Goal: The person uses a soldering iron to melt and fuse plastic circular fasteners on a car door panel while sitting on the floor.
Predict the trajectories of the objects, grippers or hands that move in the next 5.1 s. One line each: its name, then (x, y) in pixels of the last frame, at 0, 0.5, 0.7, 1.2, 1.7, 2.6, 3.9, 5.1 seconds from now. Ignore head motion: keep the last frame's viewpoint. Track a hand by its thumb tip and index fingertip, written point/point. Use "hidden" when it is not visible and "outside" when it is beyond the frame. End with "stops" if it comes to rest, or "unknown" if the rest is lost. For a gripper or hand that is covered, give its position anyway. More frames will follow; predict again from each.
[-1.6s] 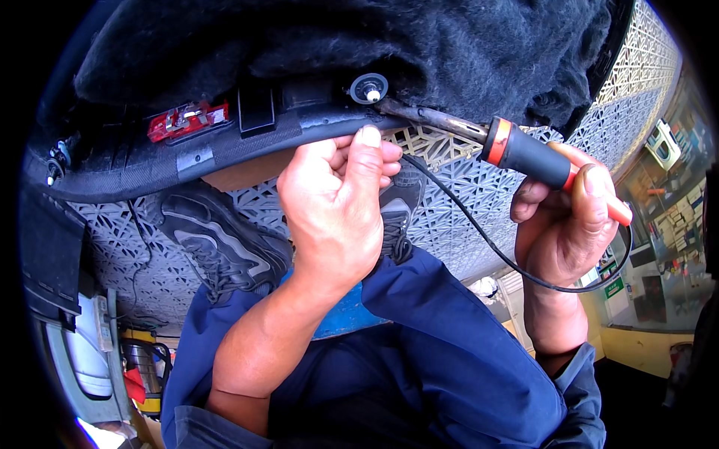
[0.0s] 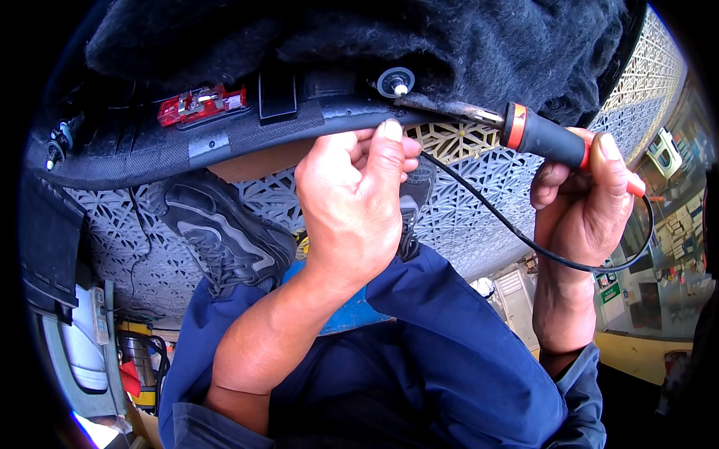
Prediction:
soldering iron with black and orange handle: (518, 127) (518, 128) (517, 129) (531, 147) (515, 140) (536, 216) (490, 205) (490, 206)
right hand: (610, 136)/(560, 133) (610, 137)/(565, 135) (612, 139)/(566, 137) (623, 169)/(573, 152) (611, 173)/(565, 153) (593, 310)/(582, 236) (520, 292)/(543, 240) (535, 292)/(548, 238)

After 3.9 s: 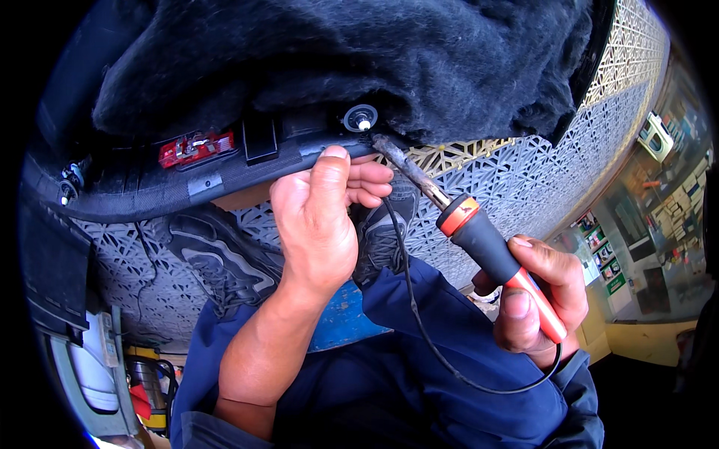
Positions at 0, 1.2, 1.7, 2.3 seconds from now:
right hand: (496, 295)/(515, 245) (509, 294)/(519, 243) (515, 285)/(519, 227) (517, 285)/(519, 233)

